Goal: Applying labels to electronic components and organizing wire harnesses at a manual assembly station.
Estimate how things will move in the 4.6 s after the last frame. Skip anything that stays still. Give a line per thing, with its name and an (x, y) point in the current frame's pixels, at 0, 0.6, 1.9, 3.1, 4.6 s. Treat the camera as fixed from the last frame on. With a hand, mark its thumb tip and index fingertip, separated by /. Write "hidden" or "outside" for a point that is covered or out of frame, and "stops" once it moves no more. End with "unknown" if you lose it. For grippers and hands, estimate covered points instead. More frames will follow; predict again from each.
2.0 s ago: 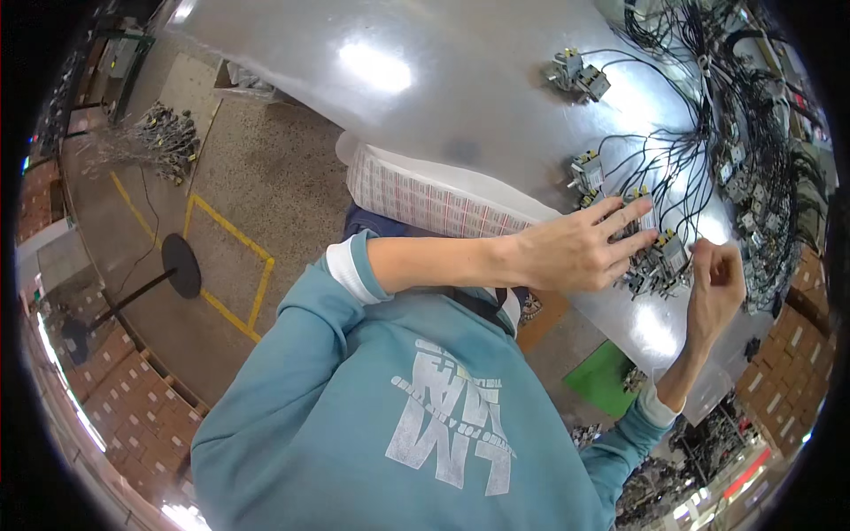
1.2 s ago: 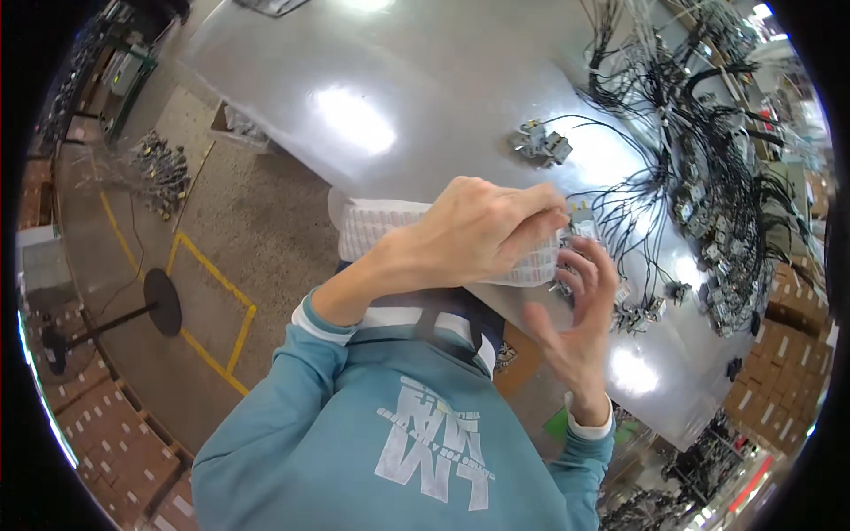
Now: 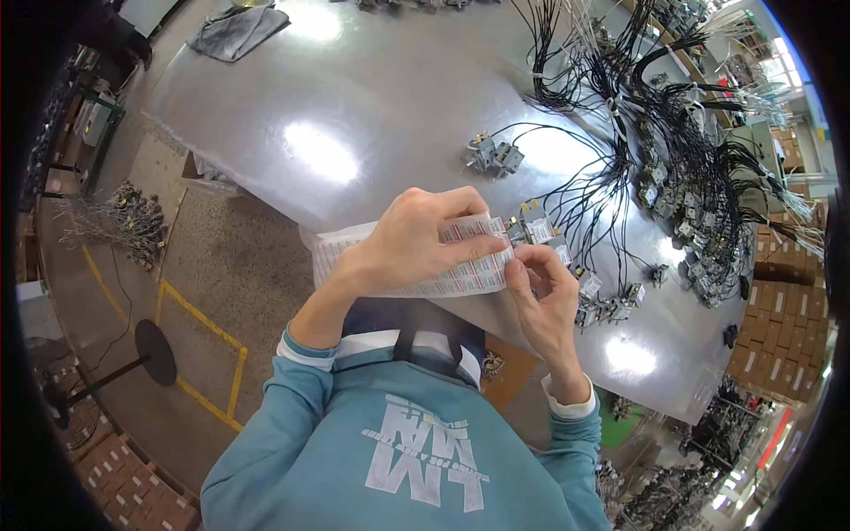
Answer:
white label sheet: (432, 272) (389, 261) (383, 256) (403, 257) (404, 261)
small white label: (511, 246) (516, 166) (469, 97) (646, 201) (597, 204)
left hand: (499, 245)/(481, 228) (461, 240)/(449, 220) (480, 248)/(465, 231) (530, 269)/(517, 249) (558, 275)/(551, 255)
right hand: (505, 266)/(510, 253) (487, 236)/(529, 170) (482, 175)/(479, 98) (583, 258)/(632, 205) (592, 209)/(605, 222)

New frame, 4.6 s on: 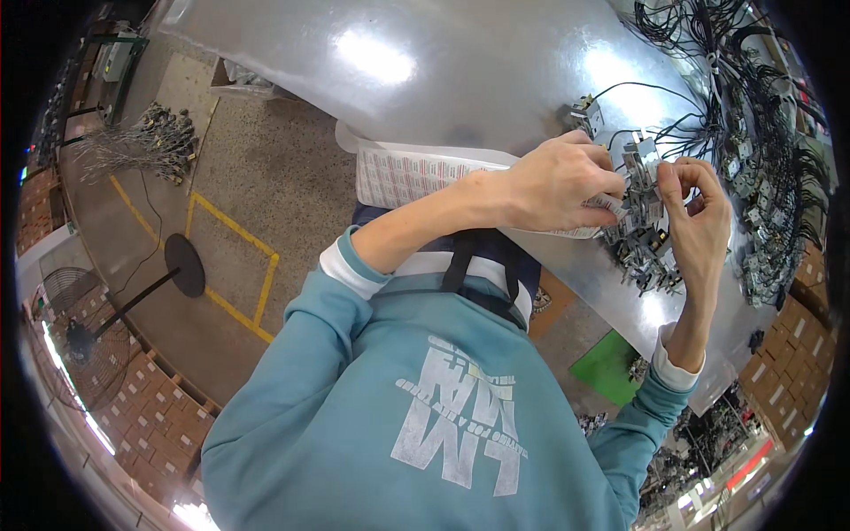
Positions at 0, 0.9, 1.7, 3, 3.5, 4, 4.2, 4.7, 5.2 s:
white label sheet: (458, 179) (454, 180) (450, 175) (480, 179) (459, 184) (459, 187) (458, 190) (462, 193) (466, 192)
black wire bundle with metal switches: (664, 153) (664, 148) (667, 153) (666, 178) (674, 163) stops
left hand: (612, 224)/(607, 200) (617, 225)/(621, 201) (624, 223)/(627, 198) (603, 225)/(601, 208) (580, 227)/(576, 206) (582, 231)/(579, 207) (577, 230)/(574, 207) (583, 234)/(583, 210) (592, 239)/(590, 212)
right hand: (659, 165)/(667, 182) (664, 163)/(669, 173) (669, 158)/(699, 202) (674, 87)/(714, 67) (619, 209)/(651, 158) (653, 204)/(666, 190) (650, 199)/(650, 199) stops

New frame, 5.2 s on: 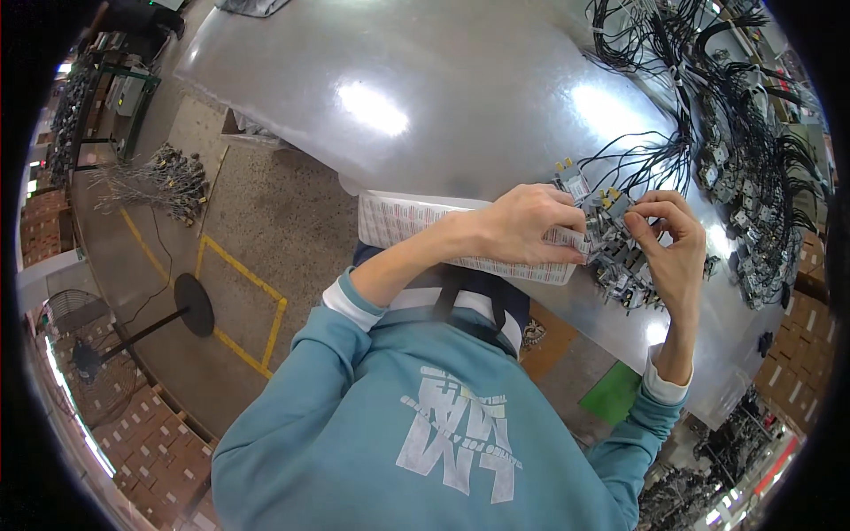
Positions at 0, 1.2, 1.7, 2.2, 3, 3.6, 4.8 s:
white label sheet: (452, 228) (419, 215) (434, 222) (455, 218) (405, 220) (407, 242) (413, 252)
black wire bundle with metal switches: (644, 170) (624, 189) (653, 206) (734, 238) (676, 183) (626, 65) outside
left hand: (576, 263)/(573, 237) (460, 170)/(449, 162) (485, 171)/(473, 162) (521, 166)/(505, 154) (429, 167)/(419, 163) (439, 196)/(427, 189) (456, 224)/(444, 215)
right hand: (629, 218)/(635, 212) (661, 147)/(656, 155) (725, 197)/(715, 200) (790, 264)/(791, 242) (738, 217)/(742, 190) (680, 1)/outside outside

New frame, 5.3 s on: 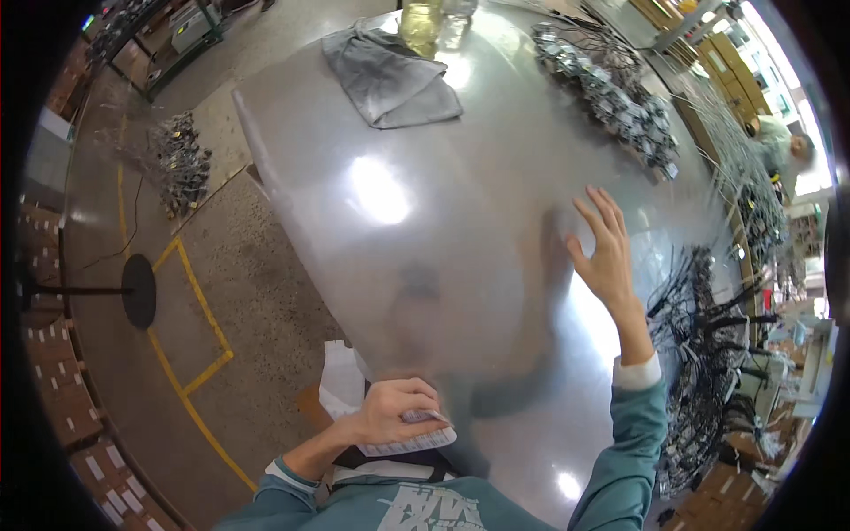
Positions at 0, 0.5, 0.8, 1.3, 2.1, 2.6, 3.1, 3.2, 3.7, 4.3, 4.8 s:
white label sheet: (402, 438) (387, 398) (377, 377) (371, 365) (346, 354) (357, 372) (429, 396) (457, 414) (473, 425) (460, 435) (463, 435)
black wire bundle with metal switches: (677, 339) (677, 339) (647, 335) (670, 378) outside (574, 315) stops
small white label: hidden hidden hidden hidden hidden hidden hidden hidden hidden (516, 430) (542, 421)
left hand: (439, 424)/(435, 412) (414, 374)/(408, 366) (406, 348)/(400, 338) (400, 336)/(394, 324) (352, 326)/(354, 306) (373, 344)/(369, 331) (446, 371)/(440, 352) (479, 390)/(476, 372) (505, 414)/(504, 400) (512, 439)/(502, 426) (511, 435)/(495, 421)
right hand: (581, 233)/(587, 195) (605, 315)/(640, 301) (593, 286)/(623, 280) (645, 326)/(643, 330) unknown

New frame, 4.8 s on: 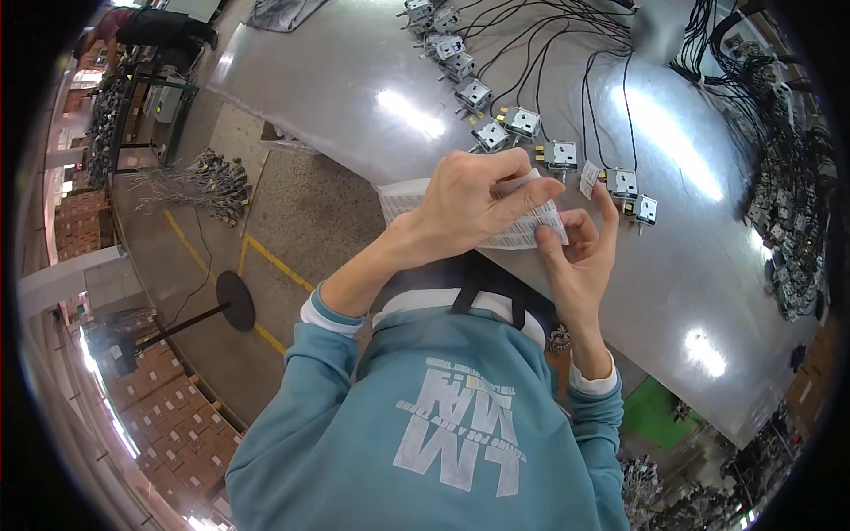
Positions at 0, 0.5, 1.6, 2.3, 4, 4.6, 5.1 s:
white label sheet: (491, 219) (494, 218) (488, 213) (463, 217) (449, 223) stops
black wire bundle with metal switches: (551, 60) (551, 60) (551, 60) (551, 60) (556, 82) (570, 97) (571, 99)
small white label: (588, 179) (581, 184) (633, 164) (669, 177) (656, 175) (662, 161) (722, 148)
small white label: hidden (561, 227) (590, 161) (629, 169) (628, 178) (642, 170) (684, 162)
small white label: hidden hidden (554, 185) (602, 197) (605, 218) (620, 207) (756, 176)
left hand: (541, 192)/(519, 186) (535, 205)/(523, 192) (537, 184)/(529, 181) (571, 215)/(551, 214) (564, 291)/(558, 267) (586, 287)/(590, 261) (592, 280)/(596, 251)
right hand: (537, 230)/(586, 181) (541, 228)/(582, 187) (567, 204)/(632, 168) (596, 220)/(664, 182) (607, 241)/(655, 178) (625, 231)/(660, 166) (665, 208)/(738, 166)

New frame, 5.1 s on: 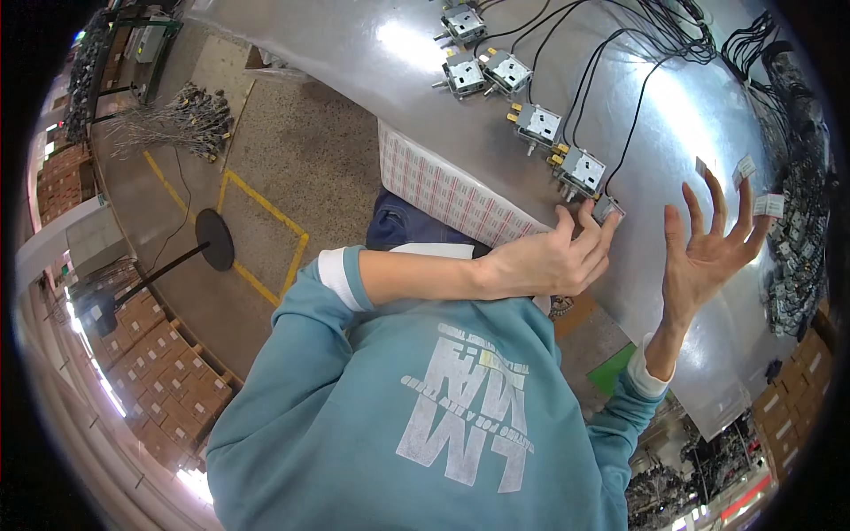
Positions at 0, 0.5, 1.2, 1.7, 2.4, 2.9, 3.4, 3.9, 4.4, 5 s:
black wire bundle with metal switches: (591, 66) (596, 55) (590, 60) (588, 62) (599, 61) (600, 61) (602, 57) (599, 49) (607, 45) (623, 38)
small white label: (744, 169) (696, 104) (663, 104) (667, 102) (716, 168) (659, 105) (669, 105) (636, 62) (636, 51) (596, 75)
small white label: (701, 167) (647, 111) (619, 114) (613, 99) (674, 153) (598, 172) (600, 171) hidden hidden hidden
small white label: (769, 206) (616, 172) (600, 170) (598, 168) (620, 217) hidden hidden hidden hidden hidden
left hand: (581, 256)/(590, 228) (579, 257)/(577, 230) (574, 231)/(571, 202) (573, 241)/(570, 216) (575, 232)/(567, 212) (563, 232)/(561, 214) (577, 229)/(579, 197) (588, 229)/(591, 201) (597, 232)/(599, 204) (588, 172)/(579, 147)
right hand: (670, 205)/(755, 194) (621, 170)/(693, 110) (609, 175)/(664, 108) (594, 176)/(671, 105) (663, 227)/(722, 163) (614, 174)/(661, 112) (619, 180)/(667, 115) (587, 127)/(639, 67) (584, 126)/(633, 62) (604, 78)/(607, 74)

